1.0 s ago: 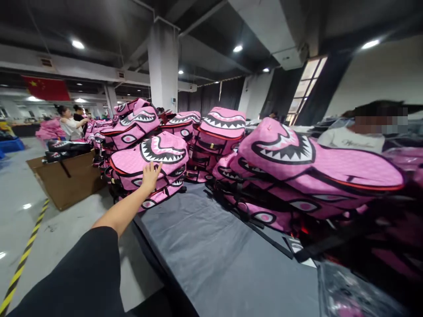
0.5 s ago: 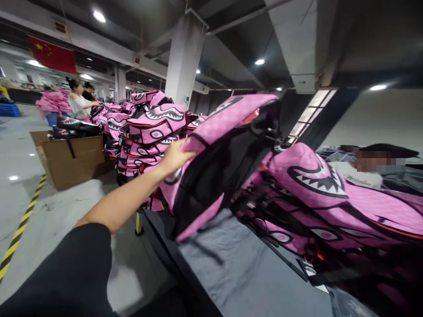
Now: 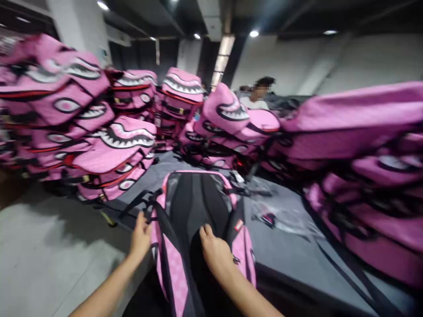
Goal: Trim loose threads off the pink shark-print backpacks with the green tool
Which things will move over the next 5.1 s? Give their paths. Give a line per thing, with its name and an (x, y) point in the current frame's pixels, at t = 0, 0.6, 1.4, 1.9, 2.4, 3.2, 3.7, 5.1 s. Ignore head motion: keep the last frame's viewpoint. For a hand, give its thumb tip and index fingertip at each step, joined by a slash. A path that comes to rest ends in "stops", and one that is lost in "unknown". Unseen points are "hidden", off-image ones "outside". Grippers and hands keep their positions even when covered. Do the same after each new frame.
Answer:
pink shark-print backpack: (198, 238) (206, 234) (213, 240) (220, 233) (212, 223) (211, 216) (209, 218) (248, 223)
green thread-trimming tool: hidden (243, 258) (272, 296) (266, 278) (281, 253) (271, 250) (271, 251) (273, 265)
right hand: (222, 253)/(208, 236) (240, 255)/(245, 258) (249, 287)/(247, 289) (251, 269)/(255, 278) (279, 244)/(265, 241) (252, 236)/(254, 240) (251, 236)/(254, 240) (259, 242)/(261, 231)

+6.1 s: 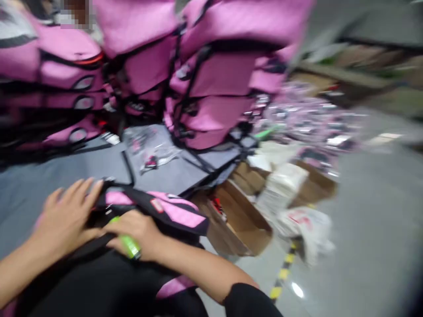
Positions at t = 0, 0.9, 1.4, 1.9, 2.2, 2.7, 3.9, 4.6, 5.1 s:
pink shark-print backpack: (112, 255) (108, 263) (103, 263) (101, 263) (100, 262) (99, 258) (98, 258) (100, 256) (102, 259)
green thread-trimming tool: (127, 241) (119, 222) (114, 223) (116, 220) (118, 220) (116, 219) (115, 220) (110, 223) (107, 225)
left hand: (102, 222)/(106, 183) (93, 215)/(96, 185) (101, 211)/(109, 181) (100, 207)/(109, 179) (105, 209)/(113, 179) (106, 207)/(112, 178) (99, 207)/(113, 179) (94, 204)/(109, 181) (85, 210)/(95, 179)
right hand: (104, 250)/(104, 236) (107, 227)/(110, 224) (106, 227)/(103, 224) (106, 226)/(104, 224) (110, 225)/(107, 224) (107, 226)/(103, 223) (103, 226)/(104, 223) (99, 226)/(102, 222) (95, 228)/(97, 226)

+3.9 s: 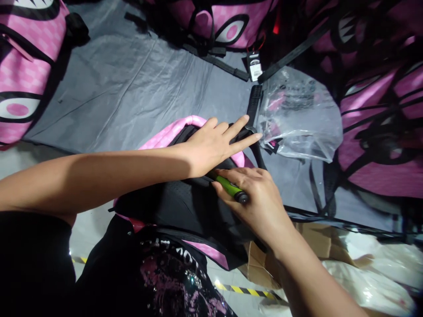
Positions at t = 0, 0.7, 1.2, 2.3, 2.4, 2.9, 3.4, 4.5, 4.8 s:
pink shark-print backpack: (185, 198) (190, 201) (195, 209) (206, 223) (205, 221) (194, 214) (185, 211) (184, 203) (183, 204)
green thread-trimming tool: (231, 188) (225, 187) (222, 187) (198, 196) (197, 194) (183, 185) (190, 185) (184, 186) (182, 185)
left hand: (214, 153)/(258, 135) (215, 148)/(254, 133) (201, 145)/(244, 117) (164, 161)/(196, 119) (163, 159)/(195, 119) (160, 152)/(194, 117) stops
right hand: (213, 181)/(210, 175) (210, 178)/(211, 174) (209, 178)/(207, 174) (185, 192)/(185, 183) (184, 191)/(184, 182) (173, 183)/(176, 173) (180, 186)/(185, 177) (175, 183)/(172, 176) (174, 182)/(170, 175)

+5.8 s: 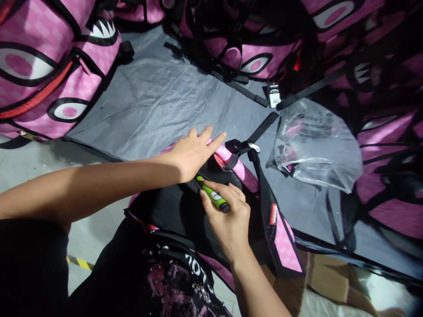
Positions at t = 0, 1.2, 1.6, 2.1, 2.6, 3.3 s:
pink shark-print backpack: (208, 211) (208, 215) (207, 217) (214, 216) (247, 269) (203, 224)
green thread-trimming tool: (213, 195) (217, 197) (359, 198) (312, 177) (390, 284) (201, 181)
small black and pink card: (286, 168) (286, 168) (286, 168) (297, 164) (255, 197) hidden
left hand: (186, 161)/(222, 135) (188, 159)/(222, 135) (189, 160)/(219, 135) (192, 162)/(221, 135) (292, 226)/(268, 217) (177, 180)/(173, 151)
right hand: (202, 192)/(204, 186) (202, 190)/(203, 184) (341, 192)/(332, 180) (314, 177)/(306, 181) (342, 246)/(360, 223) (212, 185)/(200, 185)

